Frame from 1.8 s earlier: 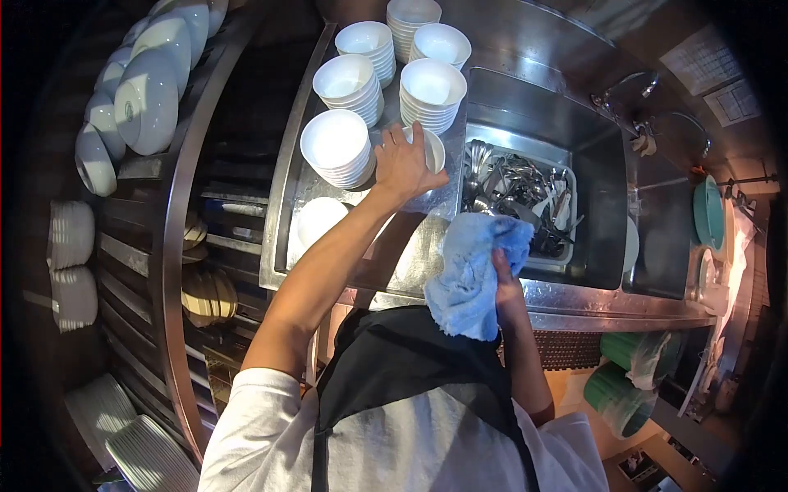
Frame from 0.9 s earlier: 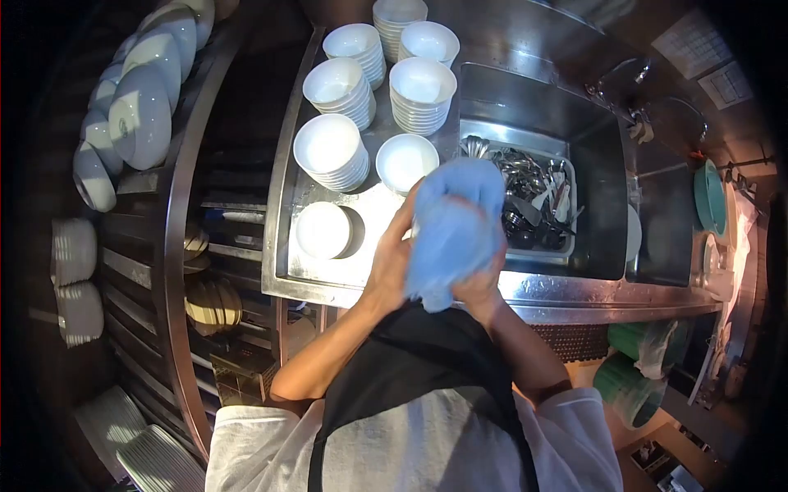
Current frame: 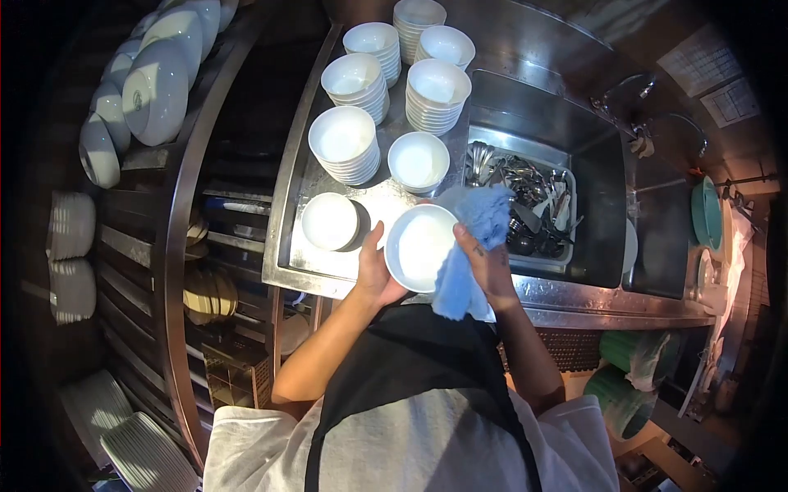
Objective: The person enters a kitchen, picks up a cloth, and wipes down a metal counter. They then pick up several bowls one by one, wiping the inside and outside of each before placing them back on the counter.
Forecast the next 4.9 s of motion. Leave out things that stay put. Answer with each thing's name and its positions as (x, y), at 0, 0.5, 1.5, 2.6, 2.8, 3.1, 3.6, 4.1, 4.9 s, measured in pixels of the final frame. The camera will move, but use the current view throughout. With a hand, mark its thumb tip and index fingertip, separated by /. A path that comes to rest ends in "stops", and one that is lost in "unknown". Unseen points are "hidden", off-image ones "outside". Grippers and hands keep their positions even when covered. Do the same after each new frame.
blue cloth: (474, 246) (452, 314) (476, 303) (470, 284) (475, 287) (489, 290) (505, 274) (459, 219) (489, 255)
small white bowl: (425, 248) (436, 247) (450, 258) (327, 212) (329, 215) stops
small white bowl: (417, 161) (417, 161) (417, 161) (417, 161) (417, 161) (417, 161) (425, 161) (426, 212) (437, 257)
left hand: (380, 217)/(428, 208) (450, 269)/(446, 221) (437, 241)/(441, 200) (352, 222)/(314, 181) (359, 225)/(322, 181) (439, 195)/(414, 140) (448, 189)/(427, 140) (442, 240)/(428, 181) (397, 223)/(428, 206)
right hand: (455, 237)/(451, 226) (442, 273)/(440, 255) (496, 230)/(464, 226) (481, 252)/(462, 250) (489, 253)/(470, 249) (506, 256)/(487, 250) (521, 261)/(498, 242) (444, 237)/(456, 198) (466, 240)/(465, 228)

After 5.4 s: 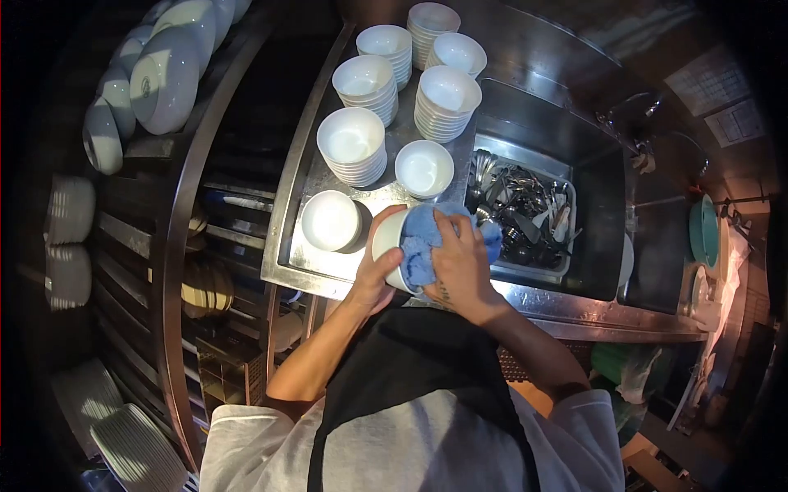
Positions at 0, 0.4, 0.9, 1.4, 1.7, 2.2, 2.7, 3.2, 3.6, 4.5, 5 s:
blue cloth: (433, 240) (464, 322) (476, 297) (475, 316) (499, 335) (456, 307) (468, 300) (478, 308) (465, 251) (451, 298) (495, 244)
small white bowl: (396, 248) (426, 269) (434, 256) (441, 265) (466, 316) (320, 208) (326, 219) stops
small white bowl: (424, 169) (424, 169) (424, 169) (424, 169) (424, 169) (424, 169) (424, 169) (432, 161) (435, 178) (444, 239) (414, 226)
left hand: (400, 250)/(407, 209) (434, 311)/(441, 237) (380, 241)/(435, 205) (447, 271)/(430, 208) (458, 347)/(483, 261) (344, 220)/(299, 173) (417, 231)/(391, 171) (443, 192)/(431, 133) (443, 203)/(470, 207) (449, 273)/(472, 207) (372, 207)/(420, 201)
right hand: (429, 279)/(432, 256) (442, 263)/(424, 257) (516, 262)/(494, 240) (490, 253)/(461, 245) (460, 266)/(437, 264) (464, 271)/(449, 270) (488, 274)/(467, 269) (504, 286)/(483, 278) (456, 274)/(458, 244) (462, 258)/(452, 246) (448, 263)/(462, 235)

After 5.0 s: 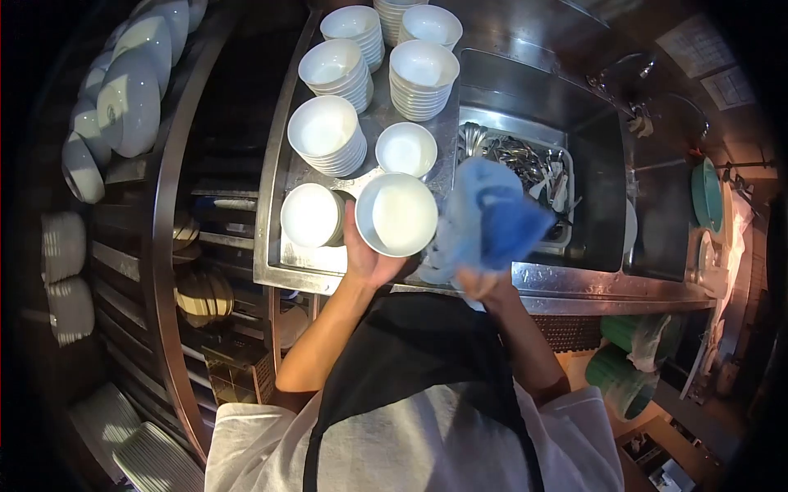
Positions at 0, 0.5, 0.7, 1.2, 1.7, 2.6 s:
blue cloth: (486, 225) (450, 314) (447, 301) (448, 255) (472, 272) (479, 269)
small white bowl: (396, 215) (428, 251) (417, 242) (412, 253) (436, 278) (312, 210)
left hand: (348, 200)/(402, 187) (438, 294)/(417, 204) (413, 283)/(416, 202) (376, 239)/(425, 204) (455, 310)/(436, 222) (358, 225)/(312, 177)
right hand: (437, 250)/(450, 219) (416, 263)/(408, 246) (459, 234)/(437, 228) (485, 213)/(438, 208) (467, 233)/(430, 230) (483, 245)/(481, 227)

